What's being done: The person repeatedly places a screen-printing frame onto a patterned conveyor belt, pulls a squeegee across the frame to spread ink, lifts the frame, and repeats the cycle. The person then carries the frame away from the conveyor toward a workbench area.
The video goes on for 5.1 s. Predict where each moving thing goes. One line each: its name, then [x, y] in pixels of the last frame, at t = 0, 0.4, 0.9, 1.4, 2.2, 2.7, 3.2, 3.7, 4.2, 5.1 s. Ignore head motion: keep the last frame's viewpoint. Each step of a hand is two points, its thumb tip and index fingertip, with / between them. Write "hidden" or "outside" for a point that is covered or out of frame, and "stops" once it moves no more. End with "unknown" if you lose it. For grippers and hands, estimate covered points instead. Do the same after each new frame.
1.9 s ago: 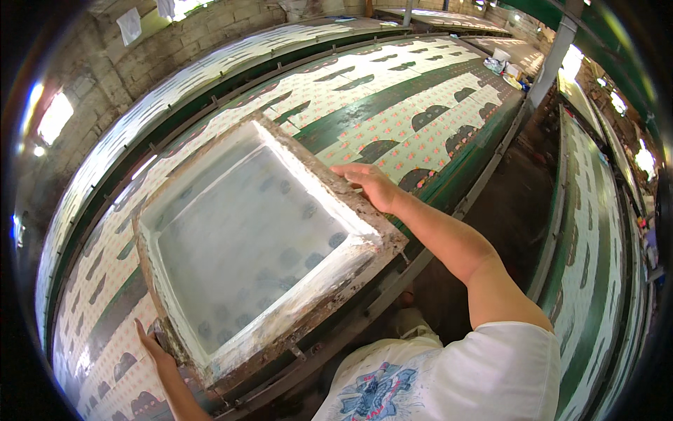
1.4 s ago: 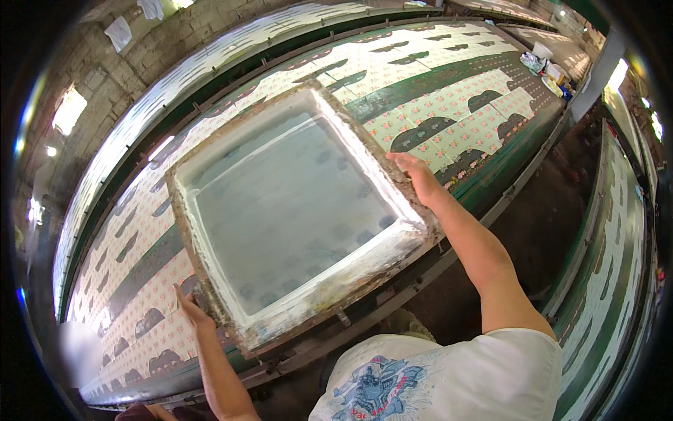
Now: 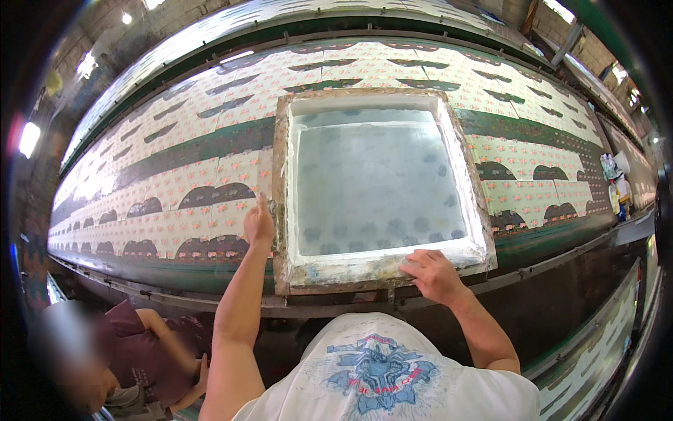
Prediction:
wooden screen-printing frame: [376, 187] [359, 198] [350, 198] [363, 189] [369, 176] [370, 175] [374, 180] [371, 198] [380, 197] [417, 186]
long paint-stained wooden squeegee: [387, 267] [370, 259] [366, 266] [368, 197] [370, 148] [369, 124] [374, 155] [384, 251] [394, 274] [424, 262]
left hand: [262, 195]/[265, 218] [264, 205]/[257, 208] [258, 201]/[252, 200] [256, 197]/[251, 199] [257, 192]/[249, 197] [258, 193]/[248, 198] [261, 190]/[251, 195] [257, 197]/[252, 198] [261, 200]/[252, 200] [278, 193]/[270, 204]
right hand: [415, 279]/[404, 270] [391, 263]/[376, 255] [386, 269]/[370, 260] [382, 197]/[368, 190] [377, 144]/[366, 140] [378, 124]/[366, 121] [385, 155]/[372, 152] [395, 249]/[381, 242] [384, 292]/[385, 268] [498, 220]/[500, 202]

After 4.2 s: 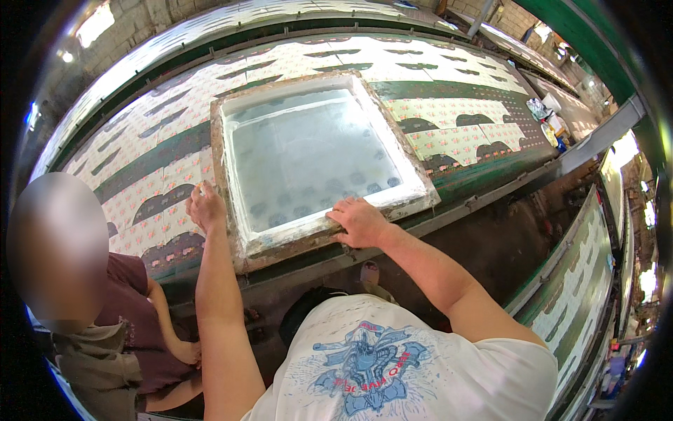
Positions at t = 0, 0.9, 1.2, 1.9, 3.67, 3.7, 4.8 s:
wooden screen-printing frame: [313, 160] [345, 141] [336, 140] [347, 134] [509, 108] [508, 107] [281, 166]
long paint-stained wooden squeegee: [342, 219] [368, 206] [362, 204] [373, 198] [530, 147] [529, 146] [308, 220]
left hand: [207, 182]/[198, 188] [221, 174]/[215, 188] [217, 174]/[214, 193] [210, 174]/[212, 195] [470, 107]/[468, 118] [468, 107]/[467, 118] [202, 194]/[204, 205]
right hand: [337, 239]/[331, 216] [427, 154]/[425, 139] [420, 138]/[415, 128] [435, 120]/[422, 118] [538, 117]/[531, 115] [538, 116]/[530, 115] [327, 219]/[313, 215]

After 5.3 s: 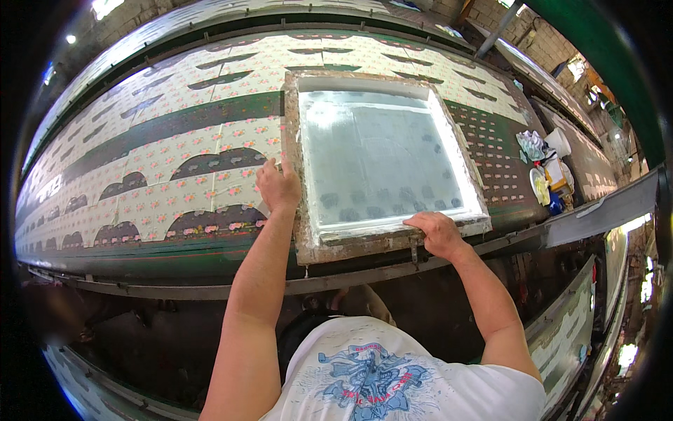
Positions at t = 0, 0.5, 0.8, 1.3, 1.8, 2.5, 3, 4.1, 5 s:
wooden screen-printing frame: [379, 160] [389, 154] [392, 147] [396, 144] [394, 143] [395, 141] [393, 153] [400, 150] [394, 141]
long paint-stained wooden squeegee: [405, 229] [401, 170] [395, 125] [396, 121] [392, 93] [389, 110] [408, 188] [419, 180] [400, 94]
left hand: [284, 160]/[273, 162] [290, 152]/[277, 156] [292, 147]/[278, 152] [294, 145]/[278, 152] [293, 146]/[276, 151] [295, 145]/[280, 150] [286, 153]/[277, 158] [290, 147]/[278, 150] [299, 136]/[288, 139]
right hand: [427, 229]/[408, 222] [417, 171]/[401, 164] [405, 127]/[393, 121] [404, 119]/[392, 115] [404, 96]/[391, 90] [398, 113]/[384, 111] [423, 188]/[406, 184] [438, 183]/[426, 177] [409, 97]/[401, 94]

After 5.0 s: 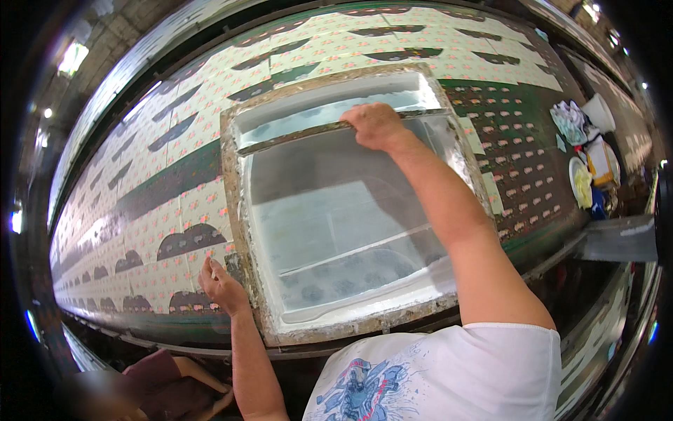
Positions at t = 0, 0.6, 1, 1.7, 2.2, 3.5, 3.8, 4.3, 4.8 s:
wooden screen-printing frame: [347, 202] [364, 233] [351, 257] [371, 217] [402, 212] [572, 373] [598, 386] hidden hidden
long paint-stained wooden squeegee: [345, 125] [383, 229] [379, 327] [417, 352] [421, 304] outside outside outside outside
left hand: [212, 261]/[209, 256] [215, 272]/[212, 265] [213, 280]/[218, 277] [226, 268]/[228, 270] [224, 251]/[231, 260] [334, 261]/[397, 274] [508, 286]/[518, 298] [617, 320]/[600, 326] [611, 379]/[602, 377]
right hand: [360, 126]/[348, 123] [396, 237]/[386, 228] [398, 328]/[382, 321] [443, 346]/[442, 337] [531, 229]/[518, 205] unknown

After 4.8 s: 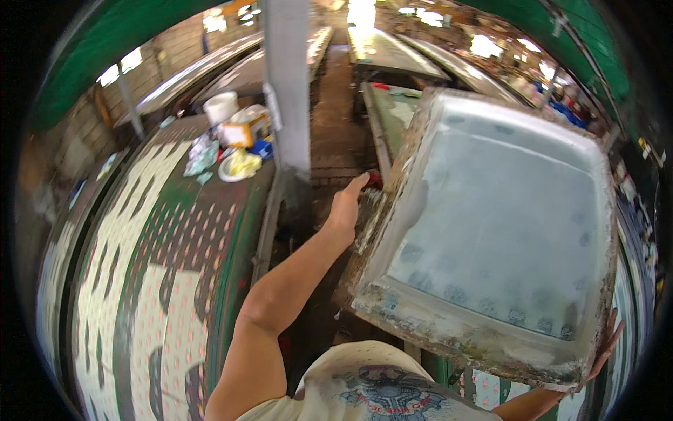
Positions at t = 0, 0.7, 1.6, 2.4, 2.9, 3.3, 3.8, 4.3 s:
wooden screen-printing frame: [503, 232] [552, 227] [547, 230] [538, 238] [532, 226] [528, 215] [513, 201] [476, 132]
long paint-stained wooden squeegee: [468, 332] [527, 271] [504, 249] [499, 271] [489, 249] [487, 236] [474, 221] [453, 154]
left hand: [366, 176]/[373, 190] [461, 151]/[464, 171] [496, 164]/[495, 186] [506, 178]/[503, 192] [498, 169]/[495, 185] [492, 164]/[491, 178] [478, 149]/[477, 160] [431, 106]/[431, 119]
right hand: [615, 349]/[625, 318] [600, 319]/[604, 308] [575, 352]/[587, 356] [590, 358]/[598, 355] [581, 381]/[593, 375] [580, 342]/[581, 346] [558, 322]/[566, 333] [540, 186]/[551, 194]

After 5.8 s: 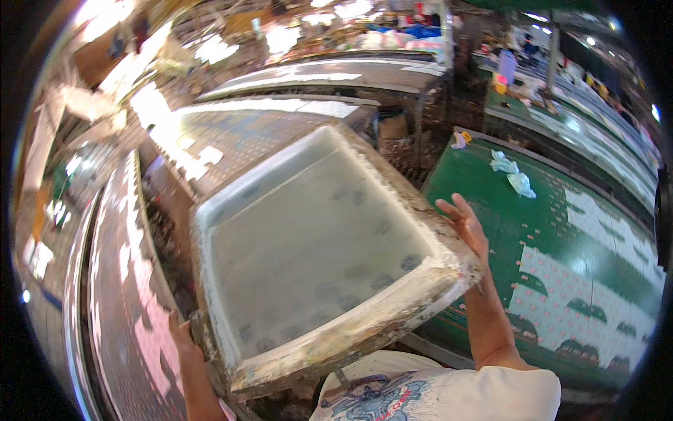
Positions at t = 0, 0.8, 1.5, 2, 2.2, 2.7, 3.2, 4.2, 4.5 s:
wooden screen-printing frame: [313, 253] [357, 178] [425, 148] [471, 130] [481, 120] [493, 99] [500, 87] [503, 63] [512, 64]
long paint-stained wooden squeegee: [352, 332] [340, 242] [395, 196] [437, 164] [452, 149] [470, 124] [484, 109] [493, 77] [500, 78]
left hand: [173, 307]/[190, 306] [239, 173]/[251, 185] [355, 134]/[361, 144] [420, 108]/[422, 117] [433, 96]/[433, 106] [445, 87]/[449, 100] [458, 77]/[465, 90] [469, 60]/[476, 68] [481, 56]/[488, 65]
right hand: [471, 221]/[456, 198] [463, 219]/[467, 197] [514, 214]/[533, 207] [543, 208]/[564, 210] [552, 192]/[568, 196] [556, 142]/[575, 149] [565, 117]/[584, 122] [544, 79]/[551, 78] [542, 81]/[548, 83]

